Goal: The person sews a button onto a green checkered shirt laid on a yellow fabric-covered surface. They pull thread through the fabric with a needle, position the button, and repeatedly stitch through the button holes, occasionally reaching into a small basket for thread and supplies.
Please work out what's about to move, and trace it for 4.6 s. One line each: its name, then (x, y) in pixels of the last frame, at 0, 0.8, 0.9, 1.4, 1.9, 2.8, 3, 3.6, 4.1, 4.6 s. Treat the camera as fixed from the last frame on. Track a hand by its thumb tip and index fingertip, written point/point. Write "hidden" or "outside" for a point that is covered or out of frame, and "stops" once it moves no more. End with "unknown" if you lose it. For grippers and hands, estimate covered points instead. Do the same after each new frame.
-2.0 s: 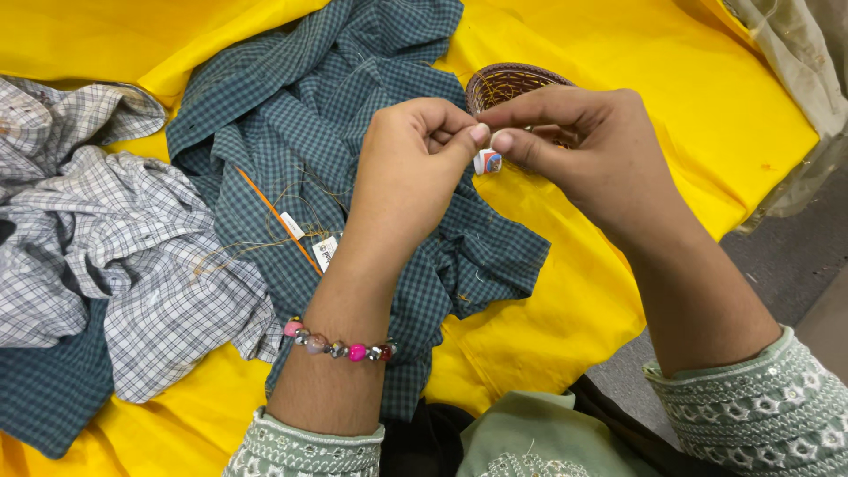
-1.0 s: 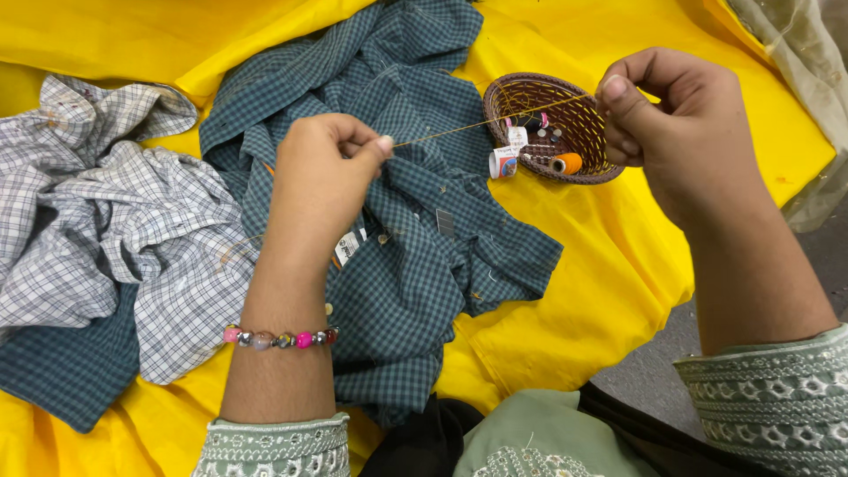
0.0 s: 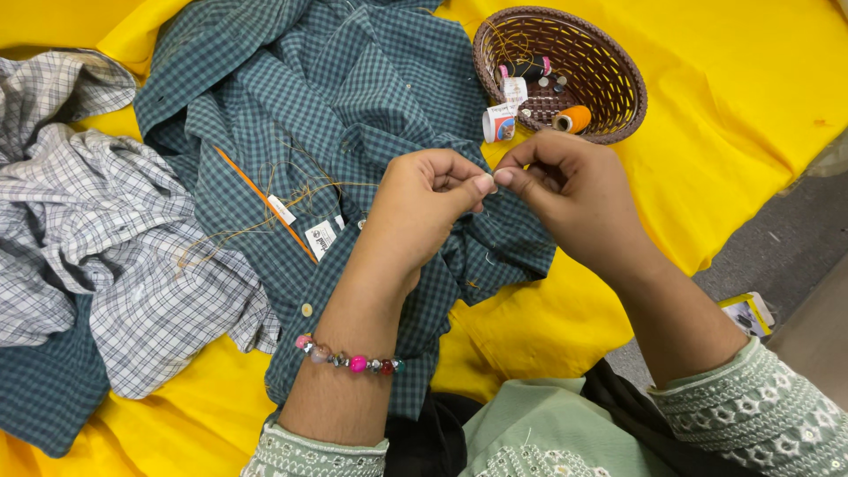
needle with orange thread: (494, 180) (480, 161) (476, 155) (448, 160) (454, 148) (476, 147) (465, 143) (493, 111) (513, 106) (512, 100)
small metal blade: (447, 204) (447, 204) (447, 204) (447, 204) (450, 207) (526, 112) (506, 131) (548, 110) (547, 108) (566, 81)
left hand: (491, 183)/(491, 183) (473, 164)/(475, 169) (467, 158)/(469, 164) (446, 158)/(451, 162) (450, 149)/(453, 152) (469, 149)/(464, 158) (459, 144)/(456, 152) (483, 107)/(476, 117) (504, 102)/(494, 110) (497, 106)/(484, 120)
right hand: (508, 179)/(511, 180) (603, 88)/(608, 55) (626, 82)/(626, 73) (513, 226)/(517, 201) (450, 228)/(457, 202) (508, 111)/(490, 118) (482, 127)/(473, 140) (514, 120)/(534, 124) (516, 126)/(544, 134) (534, 95)/(547, 116)

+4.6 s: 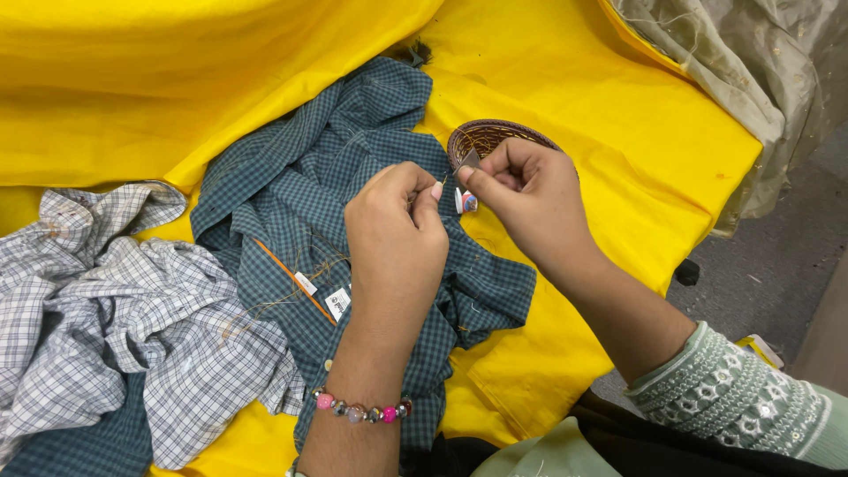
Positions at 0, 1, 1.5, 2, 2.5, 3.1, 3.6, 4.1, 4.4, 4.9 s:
needle with orange thread: (444, 180) (438, 192) (464, 204) (431, 198) (442, 205) (431, 219) (435, 221) (437, 218) (457, 196) (466, 192)
small metal blade: (468, 163) (525, 146) (511, 159) hidden hidden hidden hidden hidden hidden hidden
left hand: (435, 186)/(428, 195) (433, 191)/(433, 201) (459, 202)/(462, 209) (427, 196)/(430, 201) (432, 204)/(435, 209) (421, 216)/(430, 226) (431, 218)/(441, 229) (430, 209)/(435, 213) (455, 205)/(457, 213) (466, 198)/(463, 209)
right hand: (464, 175)/(478, 187) (520, 147)/(527, 153) (505, 149)/(518, 134) (441, 217)/(425, 192) (441, 227)/(424, 190) (438, 224)/(441, 211) (451, 226)/(455, 219) (451, 228)/(444, 234) (469, 181)/(450, 191) (463, 203)/(477, 197)

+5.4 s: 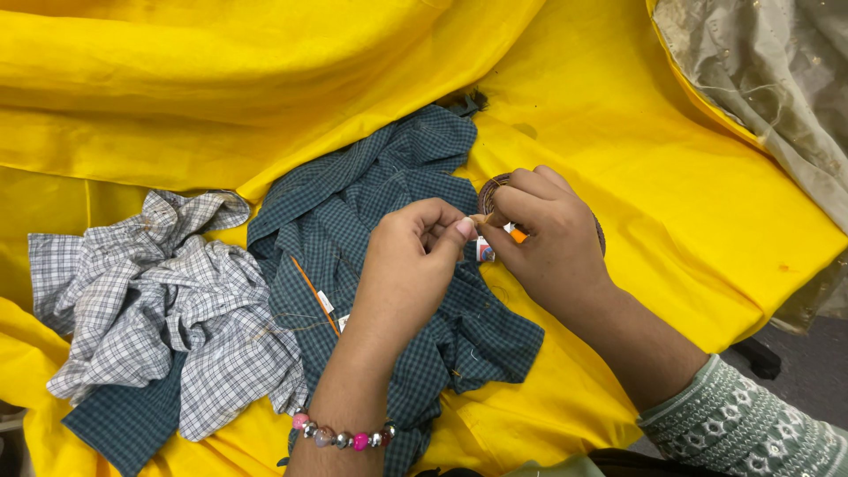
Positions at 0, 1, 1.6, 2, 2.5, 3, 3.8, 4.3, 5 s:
needle with orange thread: (474, 221) (446, 152) (432, 181) (479, 189) (479, 199) (479, 202) (484, 222) (468, 206) (448, 221)
left hand: (468, 223)/(468, 234) (416, 139)/(421, 153) (398, 147)/(401, 159) (470, 199)/(472, 204) (474, 200)/(480, 205) (472, 205)/(478, 212) (476, 205)/(486, 213) (440, 184)/(445, 192) (417, 212)/(422, 216)
right hand: (476, 230)/(498, 225) (487, 169)/(502, 131) (467, 214)/(456, 216) (482, 169)/(471, 165) (477, 196)/(487, 186) (487, 209)/(503, 207) (493, 240)/(536, 243) (495, 231)/(512, 216) (481, 236)/(467, 242)

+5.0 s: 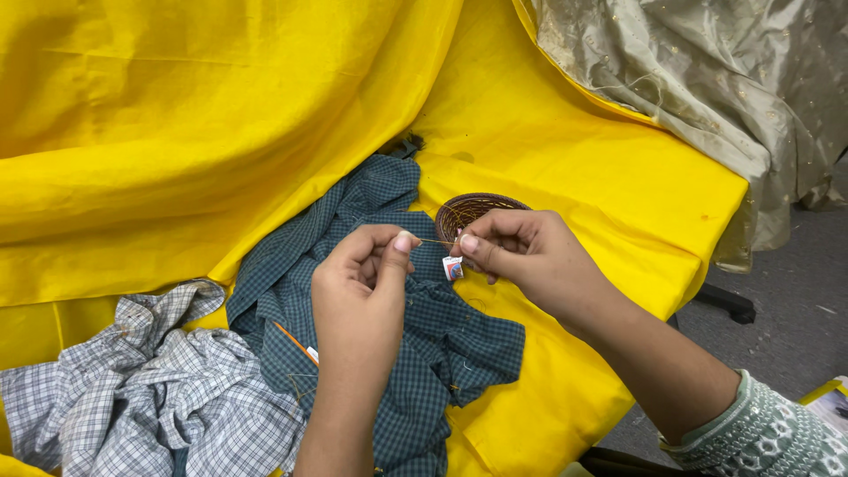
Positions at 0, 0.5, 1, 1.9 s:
needle with orange thread: (436, 241) (422, 261) (458, 234) (429, 269)
left hand: (409, 240)/(414, 242) (398, 267)/(402, 271) (402, 265)/(408, 270) (417, 268)/(422, 274)
right hand: (466, 246)/(457, 255) (453, 252)/(452, 276) (532, 190)/(524, 207) (421, 281)/(428, 271)

